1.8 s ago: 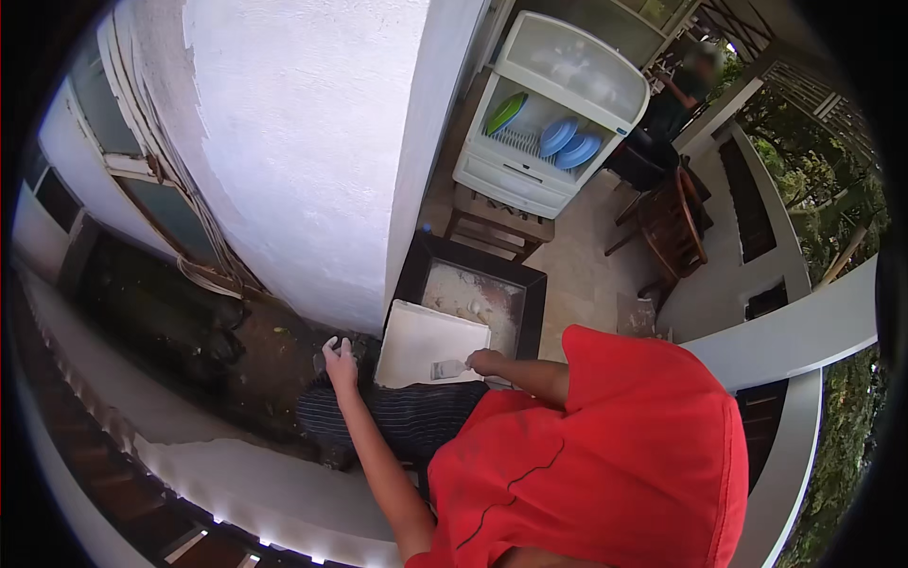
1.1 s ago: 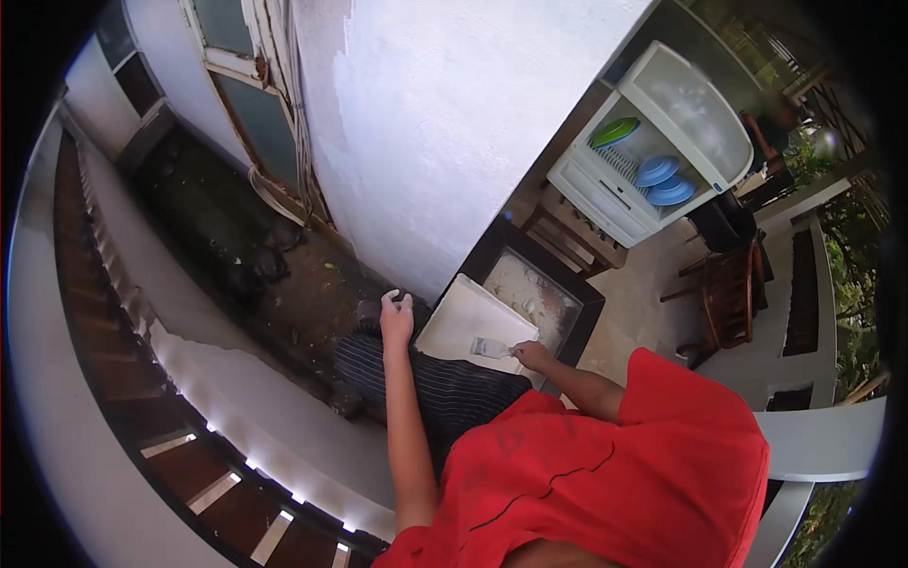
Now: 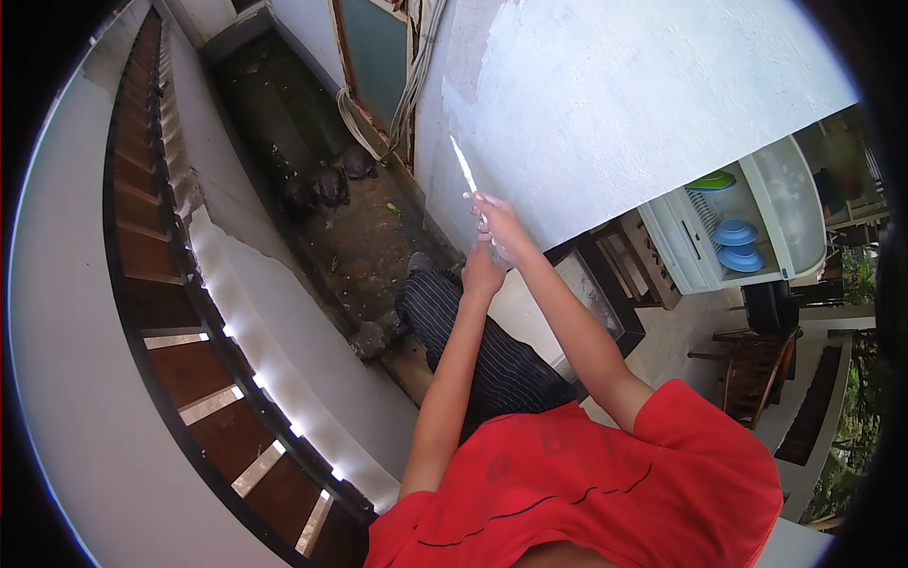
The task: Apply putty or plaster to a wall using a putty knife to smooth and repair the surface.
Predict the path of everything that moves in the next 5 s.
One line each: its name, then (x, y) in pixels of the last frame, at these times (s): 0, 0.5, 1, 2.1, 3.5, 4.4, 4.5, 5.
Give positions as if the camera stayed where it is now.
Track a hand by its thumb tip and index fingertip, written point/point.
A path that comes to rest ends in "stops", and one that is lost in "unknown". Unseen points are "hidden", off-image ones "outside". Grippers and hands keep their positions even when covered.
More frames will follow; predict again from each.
flat paintbrush coated in white: (467, 172) (449, 131) (445, 133) (455, 156) (470, 155) (445, 145) (447, 146) (484, 182)
left hand: (501, 256)/(488, 244) (482, 200)/(468, 187) (505, 209)/(490, 204) (506, 225)/(493, 210) (516, 238)/(509, 228) (484, 212)/(473, 210) (485, 213)/(474, 210) (451, 227)/(445, 224)
right hand: (475, 198)/(465, 202) (450, 145)/(438, 150) (447, 146)/(440, 154) (460, 171)/(450, 174) (473, 177)/(460, 182) (443, 165)/(431, 166) (443, 167)/(431, 168) (488, 202)/(475, 203)

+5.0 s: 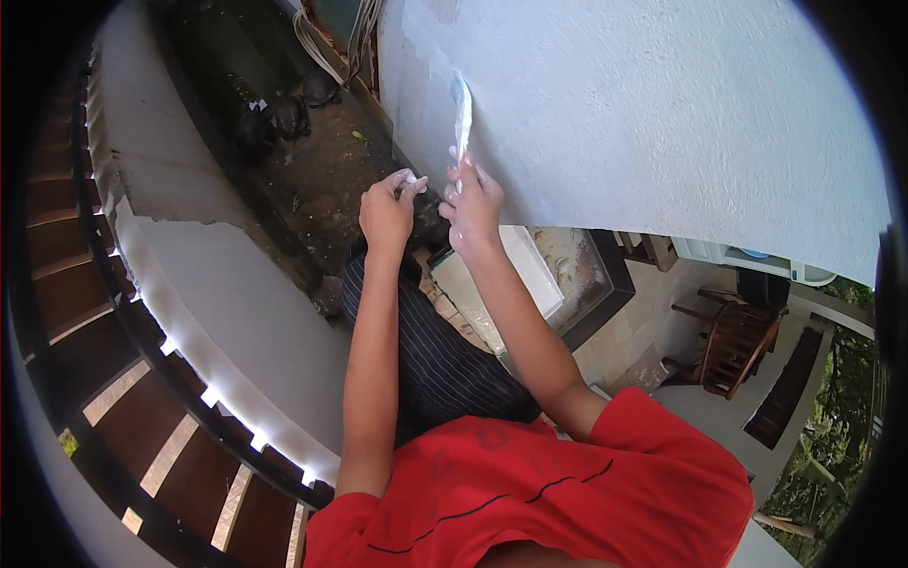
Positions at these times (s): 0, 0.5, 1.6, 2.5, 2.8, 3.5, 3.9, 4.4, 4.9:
flat paintbrush coated in white: (463, 128) (516, 232) (520, 283) (492, 281) (505, 300) (527, 300) (481, 199) (494, 189) (509, 188)
left hand: (418, 184)/(410, 177) (374, 186)/(362, 185) (397, 193)/(391, 201) (400, 206)/(381, 204) (401, 204)/(382, 201) (343, 217)/(340, 211) (345, 220)/(346, 213) (364, 198)/(362, 193) (350, 207)/(350, 202)
right hand: (467, 156)/(450, 155) (520, 260)/(504, 257) (525, 300)/(527, 305) (505, 298)/(508, 299) (516, 313)/(518, 315) (541, 318)/(529, 321) (495, 227)/(478, 229) (504, 213)/(490, 217) (511, 211)/(495, 211)

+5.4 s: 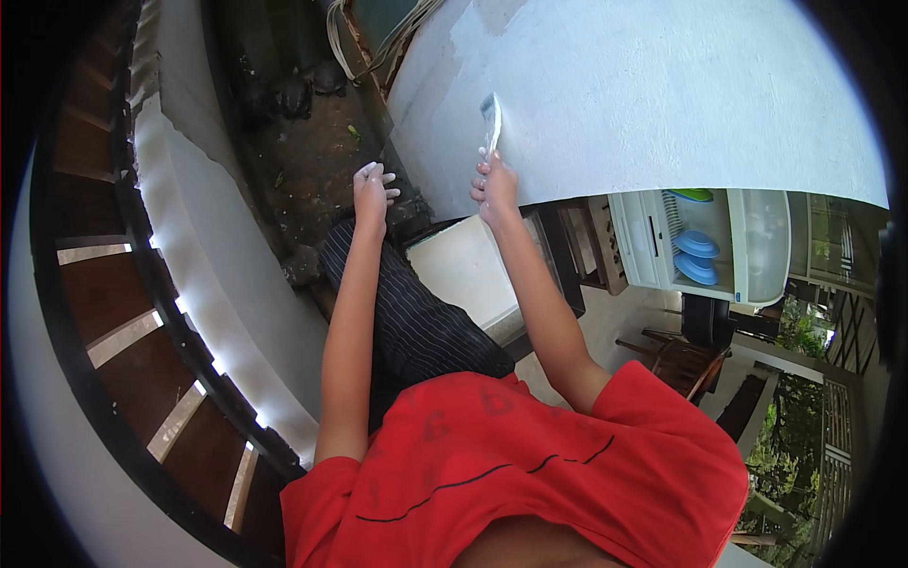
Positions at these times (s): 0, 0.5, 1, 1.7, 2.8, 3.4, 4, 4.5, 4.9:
flat paintbrush coated in white: (492, 131) (501, 157) (494, 181) (468, 262) (458, 282) (459, 285) (447, 164) (429, 76) (444, 67)
left hand: (378, 165)/(375, 163) (376, 162)/(376, 162) (372, 162)/(373, 162) (376, 160)/(376, 160) (355, 175)/(352, 176) (366, 165)/(363, 167) (398, 164)/(390, 164) (479, 167)/(467, 159) (478, 155)/(470, 147)
right hand: (494, 151)/(478, 152) (506, 181)/(487, 180) (499, 209)/(482, 209) (486, 282)/(475, 290) (467, 293)/(468, 290) (479, 299)/(475, 297) (455, 201)/(452, 197) (432, 89)/(422, 93) (442, 77)/(434, 82)

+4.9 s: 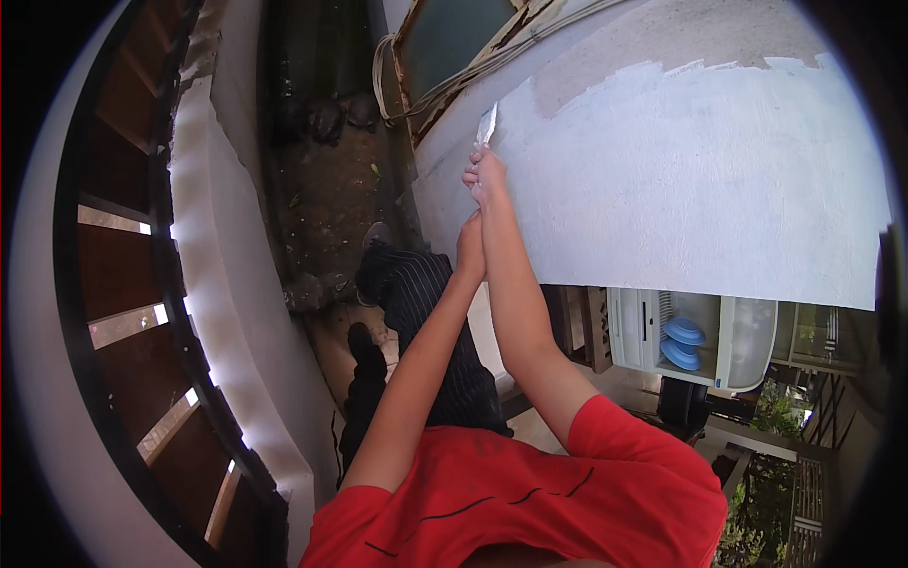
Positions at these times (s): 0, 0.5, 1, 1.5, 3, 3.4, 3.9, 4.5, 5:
flat paintbrush coated in white: (485, 133) (490, 144) (492, 132) (472, 135) (462, 135) (499, 159) (495, 153) (499, 157) (481, 170)
left hand: (501, 226)/(495, 217) (508, 240)/(500, 229) (496, 219)/(490, 212) (494, 230)/(488, 220) (485, 231)/(476, 224) (475, 224)/(464, 224) (476, 268)/(453, 253) stops
right hand: (482, 143)/(473, 146) (491, 158)/(483, 161) (487, 145)/(477, 146) (471, 147)/(464, 155) (471, 153)/(455, 153) (496, 174)/(489, 176) (483, 165)/(480, 165) (487, 174)/(481, 173) (483, 185)/(472, 181)

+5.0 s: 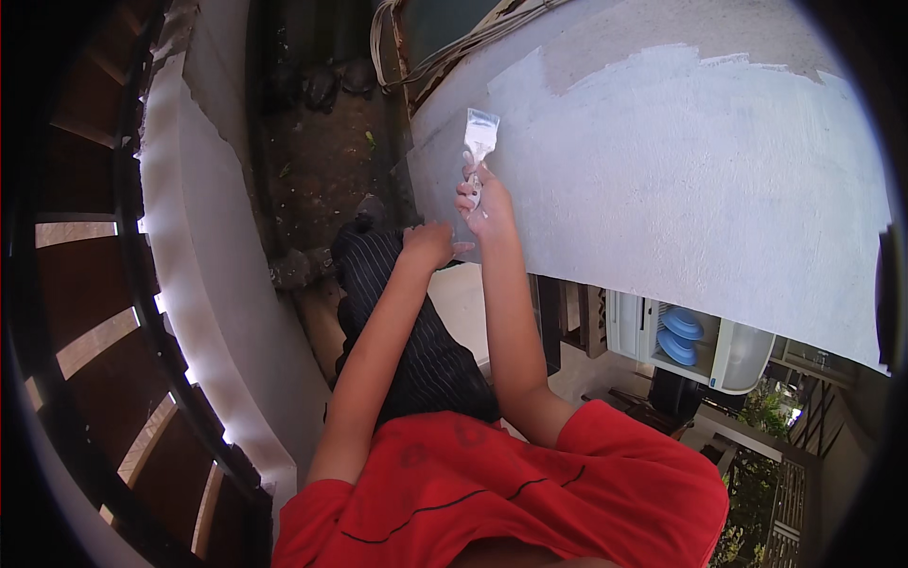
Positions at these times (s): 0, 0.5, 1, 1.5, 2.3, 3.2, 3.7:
flat paintbrush coated in white: (480, 145) (500, 153) (503, 139) (496, 140) (495, 149) (481, 141) (483, 141)
left hand: (463, 248)/(443, 235) (463, 246)/(443, 235) (464, 245)/(444, 236) (464, 243)/(445, 235) (460, 242)/(439, 234) (384, 282)/(370, 282) (387, 290)/(373, 291)
right hand: (482, 162)/(470, 156) (497, 171)/(487, 161) (505, 153)/(493, 149) (492, 150)/(478, 150) (498, 161)/(483, 160) (471, 152)/(457, 154) (474, 156)/(465, 154)

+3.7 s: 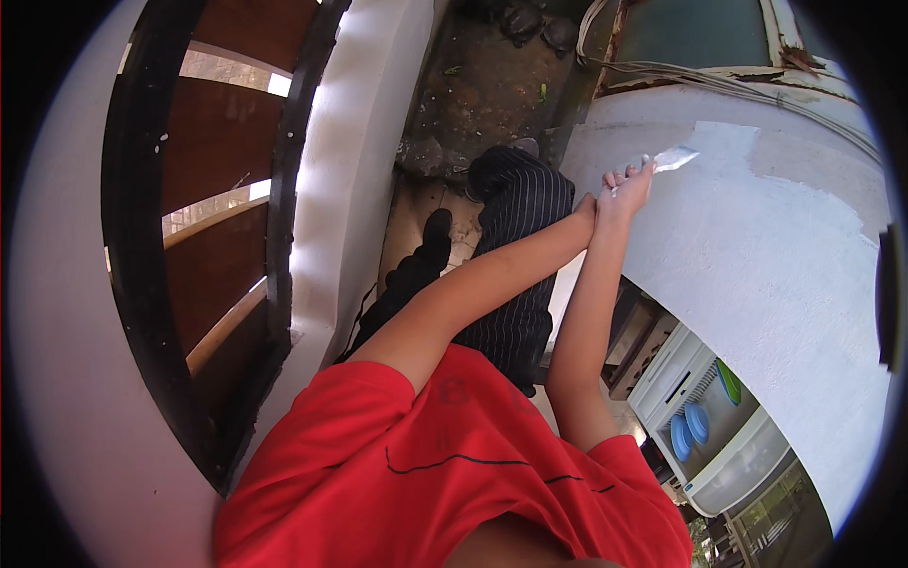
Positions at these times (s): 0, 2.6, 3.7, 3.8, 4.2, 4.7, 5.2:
flat paintbrush coated in white: (667, 160) (611, 114) (525, 301) (522, 303) (539, 275) (526, 291) (502, 298)
left hand: (516, 225)/(499, 218) (629, 241)/(610, 237) (564, 214)/(555, 203) (562, 214)/(552, 204) (560, 223)/(551, 213) (563, 232)/(557, 219) (566, 233)/(559, 220)
right hand: (655, 167)/(645, 160) (611, 136)/(589, 127) (518, 319)/(519, 318) (514, 323)/(515, 321) (534, 291)/(537, 289) (520, 307)/(522, 307) (500, 311)/(497, 314)

